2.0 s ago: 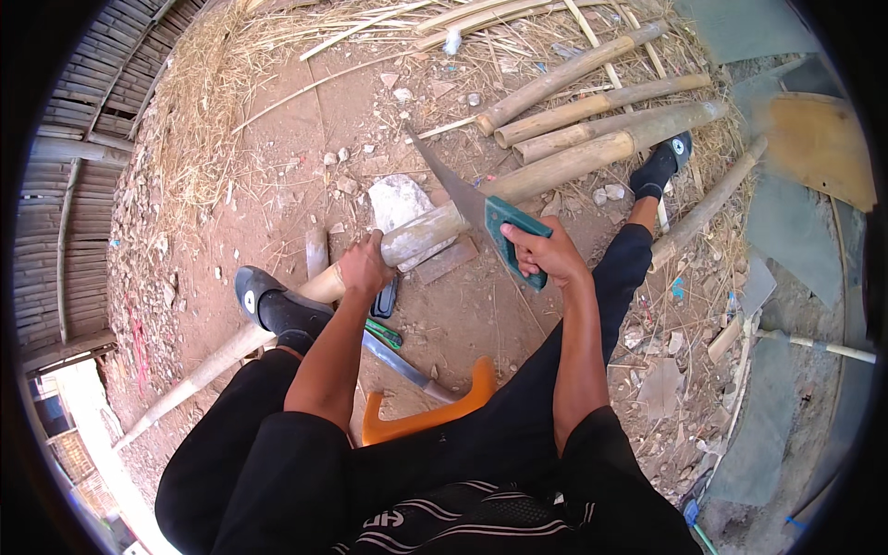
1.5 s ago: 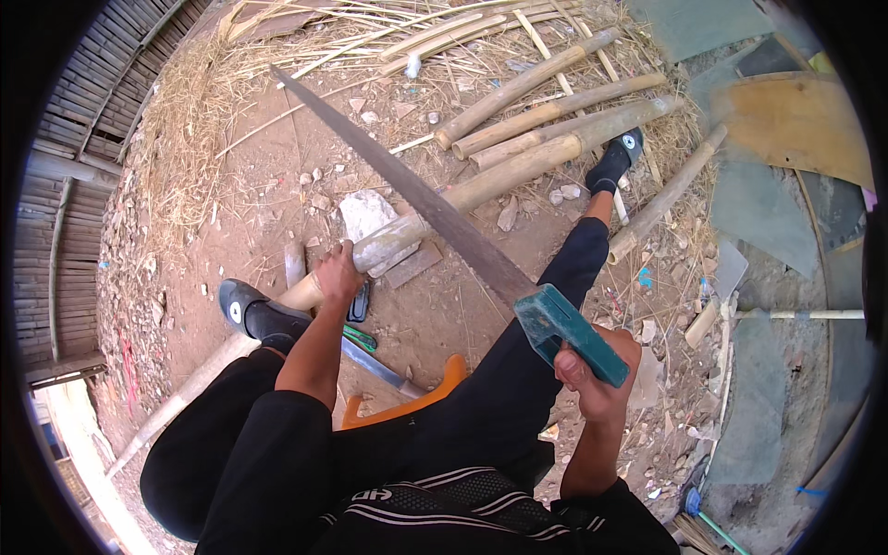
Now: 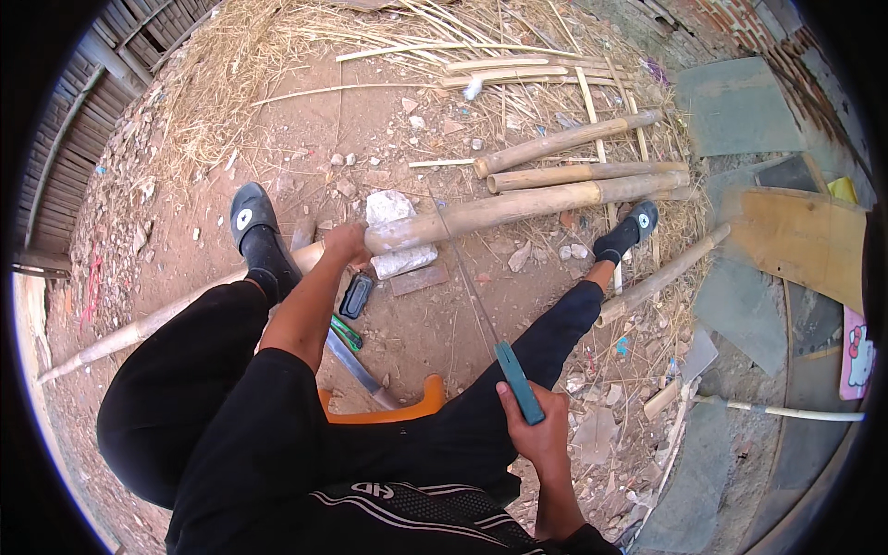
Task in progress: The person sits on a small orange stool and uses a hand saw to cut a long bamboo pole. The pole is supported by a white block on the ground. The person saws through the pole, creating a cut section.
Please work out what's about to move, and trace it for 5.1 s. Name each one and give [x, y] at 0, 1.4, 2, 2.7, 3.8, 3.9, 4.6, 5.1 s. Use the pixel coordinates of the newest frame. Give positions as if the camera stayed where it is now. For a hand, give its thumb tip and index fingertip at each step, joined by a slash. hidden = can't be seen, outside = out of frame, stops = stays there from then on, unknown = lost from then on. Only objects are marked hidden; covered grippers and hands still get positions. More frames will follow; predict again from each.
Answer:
hand saw with teal handle: [488, 322] [444, 264] [418, 222] [417, 235] [394, 252] [380, 274] [444, 322] [464, 312]
long bamboo pole: [397, 236] [382, 229] [375, 228] [371, 235] [359, 251] [347, 245] [364, 235] [390, 234]
left hand: [356, 262]/[360, 240] [346, 252]/[349, 233] [337, 254]/[341, 239] [332, 262]/[336, 250] [324, 272]/[327, 262] [318, 264]/[320, 249] [326, 258]/[332, 239] [358, 254]/[360, 229]
right hand: [502, 386]/[512, 400] [465, 327]/[469, 338] [442, 292]/[444, 303] [441, 306]/[446, 320] [416, 316]/[423, 330] [394, 346]/[403, 356] [470, 411]/[475, 429] [486, 394]/[487, 408]

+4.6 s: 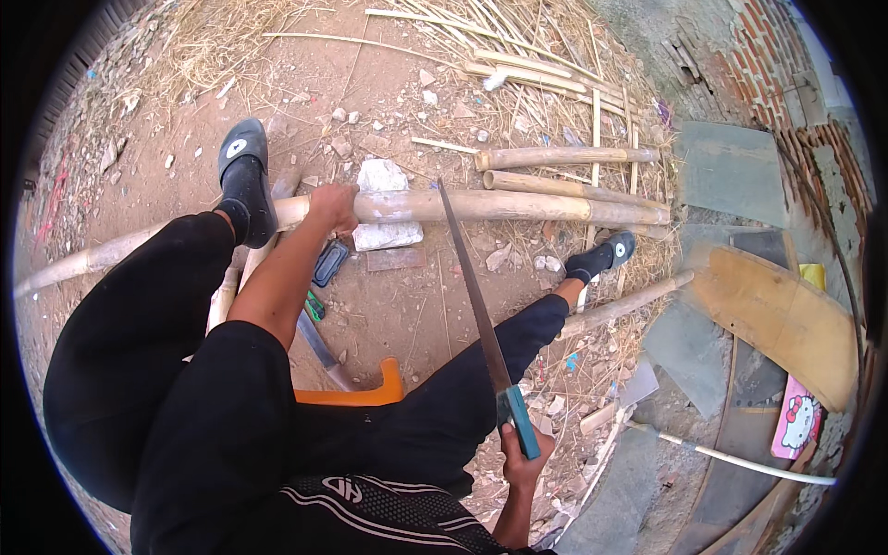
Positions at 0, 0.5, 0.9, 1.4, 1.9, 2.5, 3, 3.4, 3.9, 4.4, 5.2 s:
hand saw with teal handle: [486, 327] [501, 318] [492, 318] [487, 242] [483, 230] [515, 234] [523, 263] [513, 215] [564, 298] [532, 301] [507, 252]
long bamboo pole: [388, 207] [416, 212] [412, 212] [413, 194] [409, 212] [434, 211] [439, 214] [429, 207] [448, 217] [452, 223] [437, 218]
left hand: [338, 223]/[348, 201] [375, 226]/[384, 198] [372, 222]/[378, 200] [374, 210]/[381, 190] [368, 226]/[373, 204] [390, 224]/[396, 199] [401, 221]/[405, 198] [391, 217]/[396, 194] [414, 234]/[417, 197] [419, 240]/[420, 214] [404, 236]/[407, 211]
right hand: [507, 424]/[508, 442] [515, 406]/[514, 420] [506, 401]/[506, 419] [495, 322]/[497, 339] [496, 314]/[499, 329] [521, 314]/[522, 332] [526, 348]/[526, 363] [521, 270]/[520, 285] [567, 375]/[568, 393] [534, 372]/[533, 382] [504, 311]/[506, 325]

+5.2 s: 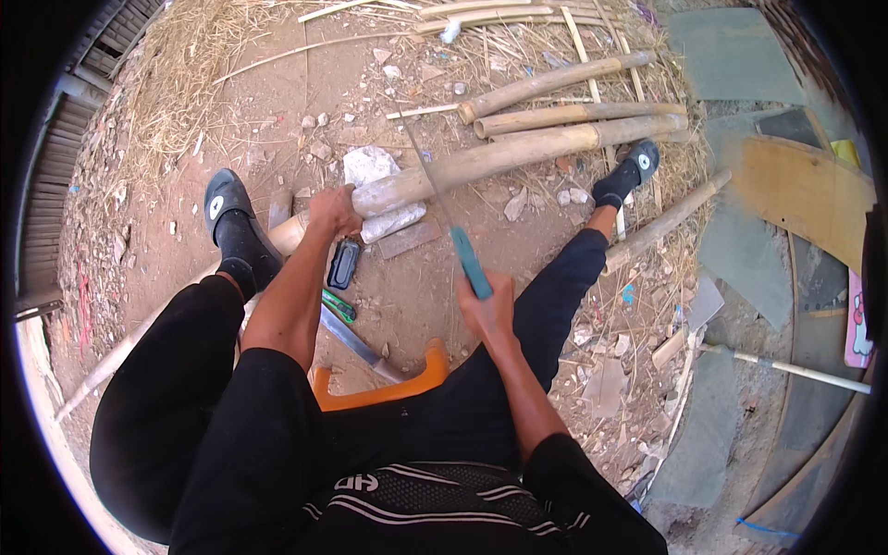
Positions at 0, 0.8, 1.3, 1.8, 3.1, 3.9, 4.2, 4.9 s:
hand saw with teal handle: [444, 208] [436, 212] [462, 262] [437, 181] [578, 298] [452, 276] [453, 291] [437, 242]
long bamboo pole: [383, 194] [377, 201] [373, 194] [379, 194] [411, 208] [350, 200] [360, 209] [353, 192]
left hand: [351, 226]/[350, 199] [337, 239]/[339, 204] [341, 232]/[340, 197] [345, 226]/[343, 194] [371, 247]/[374, 211] [319, 242]/[319, 200] [323, 241]/[327, 211] [323, 223]/[330, 193]
right hand: [461, 280]/[470, 296] [450, 279]/[460, 292] [489, 347]/[492, 356] [457, 244]/[464, 264] [612, 415]/[620, 433] [499, 374]/[506, 389] [492, 380]/[496, 395] [479, 333]/[487, 343]

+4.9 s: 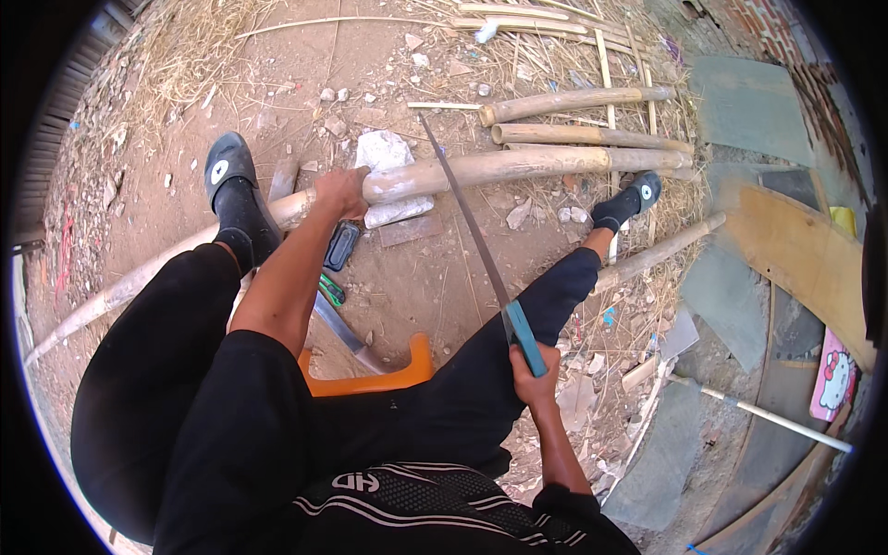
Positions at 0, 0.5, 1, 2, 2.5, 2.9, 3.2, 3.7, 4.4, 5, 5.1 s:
hand saw with teal handle: [484, 253] [467, 215] [447, 278] [448, 189] [478, 223] [437, 220] [424, 211] [447, 243] [457, 225] [375, 162] [393, 222]
long bamboo pole: [393, 185] [385, 172] [368, 190] [393, 196] [396, 180] [364, 184] [359, 189] [374, 195] [373, 178] [329, 189] [334, 203]
left hand: [357, 210]/[367, 181] [347, 208]/[355, 179] [333, 217]/[343, 187] [355, 217]/[367, 186] [352, 207]/[367, 174] [324, 218]/[338, 184] [316, 224]/[328, 191] [326, 234]/[340, 198] [328, 214]/[340, 180] [289, 222]/[302, 195] [296, 232]/[307, 204]
right hand: [513, 344]/[516, 355] [494, 317]/[497, 325] [475, 368]/[492, 381] [491, 271]/[491, 294] [513, 302]/[509, 327] [476, 287]/[474, 317] [466, 301]/[463, 335] [487, 346]/[479, 378] [511, 328]/[505, 363] [421, 226]/[427, 265] [438, 299]/[444, 337]

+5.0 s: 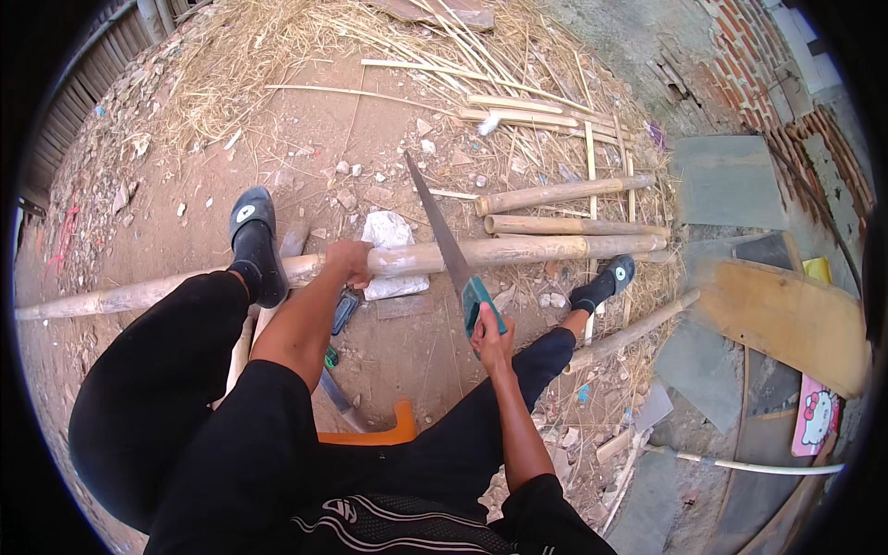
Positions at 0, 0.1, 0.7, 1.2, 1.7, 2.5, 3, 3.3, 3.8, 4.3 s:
hand saw with teal handle: [452, 254] [462, 308] [491, 280] [467, 270] [488, 293] [503, 271] [501, 230] [523, 239] [520, 269] [537, 293]
long bamboo pole: [394, 261] [397, 274] [431, 285] [412, 268] [429, 265] [441, 260] [443, 253] [460, 262] [454, 259] [466, 252]
left hand: [353, 281]/[365, 259] [357, 292]/[369, 269] [396, 301]/[402, 279] [373, 290]/[385, 262] [386, 287]/[395, 271] [402, 280]/[408, 262] [407, 276]/[415, 257] [424, 283]/[429, 258] [419, 283]/[427, 259] [429, 272]/[434, 251]
right hand: [483, 316]/[480, 347] [492, 375]/[487, 404] [511, 341]/[504, 366] [491, 334]/[486, 354] [502, 364]/[497, 379] [519, 345]/[512, 367] [520, 295]/[513, 322] [553, 310]/[546, 338] [543, 338]/[535, 362] [560, 374]/[550, 394]

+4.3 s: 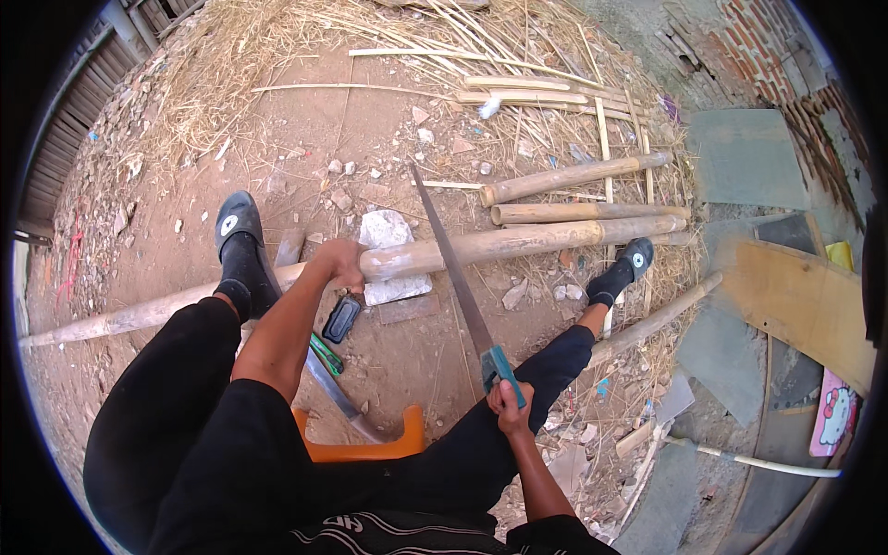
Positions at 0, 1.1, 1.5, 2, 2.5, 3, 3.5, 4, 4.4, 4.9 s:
hand saw with teal handle: [465, 296] [446, 379] [446, 328] [467, 352] [476, 317] [432, 309] [444, 339] [444, 325] [446, 326] [416, 258]
long bamboo pole: [391, 261] [370, 288] [371, 276] [381, 275] [396, 273] [372, 277] [380, 288] [384, 288] [381, 289] [374, 270]
left hand: [353, 291]/[361, 266] [337, 320]/[343, 287] [334, 309]/[346, 283] [353, 293]/[355, 263] [355, 304]/[365, 273] [336, 297]/[342, 274] [347, 307]/[352, 282] [345, 309]/[356, 280] [347, 312]/[356, 286] [337, 296]/[344, 269]
right hand: [502, 384]/[497, 404] [483, 490]/[477, 478] [513, 411]/[485, 427] [494, 437]/[508, 449] [513, 393]/[509, 406] [469, 383]/[479, 392] [473, 414]/[487, 429] [473, 389]/[476, 392] [470, 396]/[472, 403] [449, 345]/[453, 356]

